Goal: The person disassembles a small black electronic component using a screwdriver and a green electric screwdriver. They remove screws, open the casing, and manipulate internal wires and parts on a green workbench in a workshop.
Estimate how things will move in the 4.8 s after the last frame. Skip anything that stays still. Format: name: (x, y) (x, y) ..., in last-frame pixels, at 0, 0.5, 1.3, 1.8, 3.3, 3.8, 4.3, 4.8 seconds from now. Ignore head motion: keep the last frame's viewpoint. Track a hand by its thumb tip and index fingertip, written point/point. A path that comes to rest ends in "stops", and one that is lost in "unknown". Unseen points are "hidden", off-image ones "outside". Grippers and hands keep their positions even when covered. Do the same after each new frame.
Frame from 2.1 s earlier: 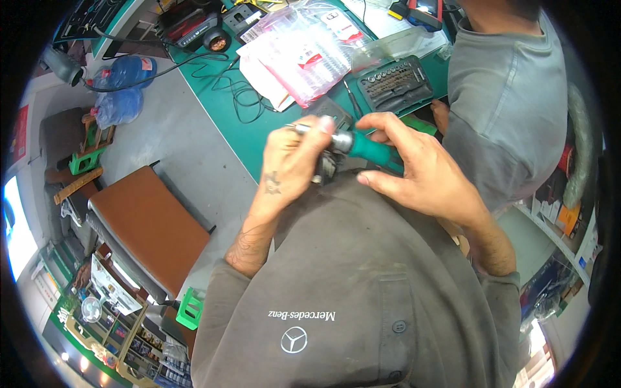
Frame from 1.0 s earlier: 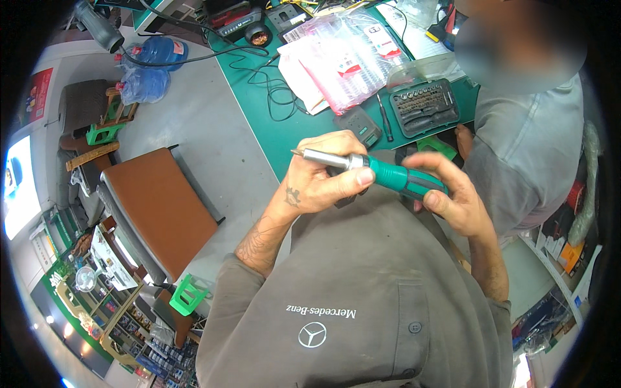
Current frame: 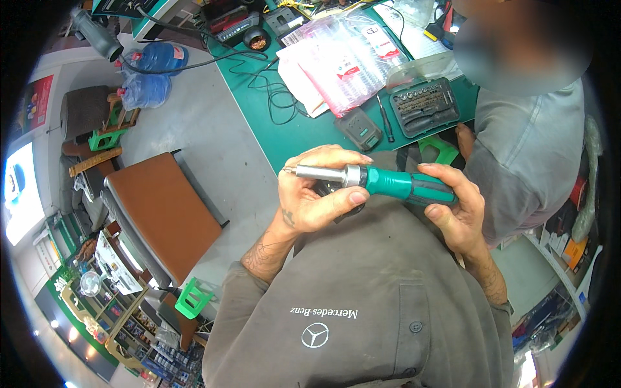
green-handled screwdriver: (373, 180) (371, 186) (368, 182) (385, 168) (369, 158) (366, 175) (339, 153) (329, 163)
small black electronic component with cable: (338, 196) (331, 195) (335, 195) (317, 136) (320, 139) (343, 158) (312, 154) (300, 155)
left hand: (367, 197)/(362, 160) (366, 209)/(360, 164) (358, 197)/(347, 155) (293, 118)/(323, 118) (296, 115)/(320, 121) (329, 132)/(351, 141) (292, 136)/(309, 143) (282, 138)/(298, 143)
right hand: (421, 212)/(425, 166) (438, 192)/(409, 178) (418, 214)/(418, 169) (426, 201)/(431, 164) (392, 190)/(400, 160) (382, 202)/(363, 178) (360, 164)/(357, 128) (352, 176)/(342, 142)

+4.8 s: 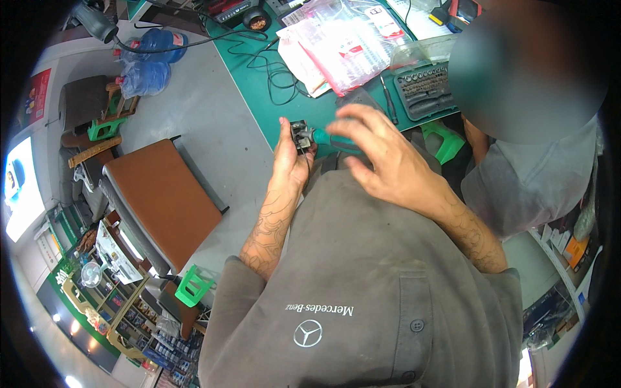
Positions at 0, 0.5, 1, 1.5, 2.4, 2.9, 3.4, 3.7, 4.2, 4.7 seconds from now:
green-handled screwdriver: (330, 140) (334, 133) (365, 116) (368, 122) (315, 110) hidden hidden hidden hidden hidden
small black electronic component with cable: (301, 136) (299, 137) (283, 124) (274, 119) (274, 122) (304, 111) (313, 111) (315, 111) (314, 115) (305, 117)
left hand: (282, 118)/(299, 123) (279, 119)/(295, 125) (277, 117)/(277, 115) (284, 121)/(271, 111) (257, 132)/(273, 111) (312, 118)/(292, 110) (301, 108)/(291, 99) (320, 108)/(305, 97) (317, 115)/(306, 106) (305, 114)/(298, 108)
right hand: (355, 154)/(344, 117) (360, 145)/(355, 121) (389, 136)/(386, 117) (390, 138)/(388, 121) (335, 132)/(327, 114) (316, 85)/(301, 98) (321, 81)/(306, 97) (322, 81)/(311, 94) (321, 86)/(313, 99) (318, 101)/(307, 110)

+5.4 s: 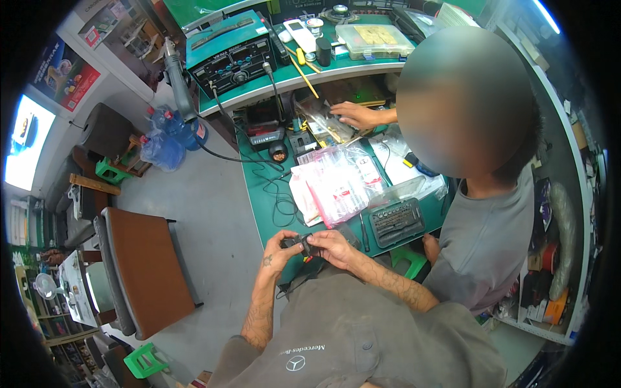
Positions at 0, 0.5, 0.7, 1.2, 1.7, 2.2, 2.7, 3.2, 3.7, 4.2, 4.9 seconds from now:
small black electronic component with cable: (300, 243) (305, 241) (307, 246) (313, 258) (309, 263) (315, 260) (313, 250) (311, 240) (308, 242) (313, 236) (316, 231)
left hand: (301, 243)/(296, 235) (300, 244)/(296, 240) (301, 246)/(297, 244) (306, 259)/(304, 257) (303, 266)/(303, 263) (308, 265)/(308, 265) (309, 256)/(304, 244) (308, 244)/(304, 234) (298, 245)/(303, 240) (306, 243)/(309, 238) (311, 241)/(313, 235)
right hand: (311, 237)/(306, 241) (310, 236)/(306, 238) (310, 241)/(306, 242) (317, 253)/(312, 255) (316, 259)/(309, 259) (321, 258)/(317, 257) (321, 245)/(310, 247) (312, 244)/(309, 229) (315, 238)/(316, 234) (320, 236)/(320, 232) (325, 233)/(324, 231)

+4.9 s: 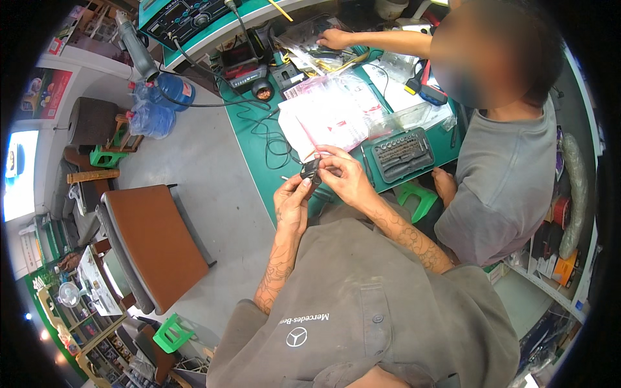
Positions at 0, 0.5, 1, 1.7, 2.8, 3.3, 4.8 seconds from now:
left hand: (307, 181)/(308, 175) (308, 181)/(310, 175) (313, 183)/(314, 176) (314, 182)/(315, 175) (302, 174)/(309, 166) (303, 188)/(308, 182) (282, 175)/(295, 170)
right hand: (321, 171)/(320, 168) (323, 170)/(322, 167) (324, 171)/(322, 167) (327, 170)/(326, 166) (322, 167)/(319, 164) (323, 174)/(318, 178) (368, 162)/(372, 161)

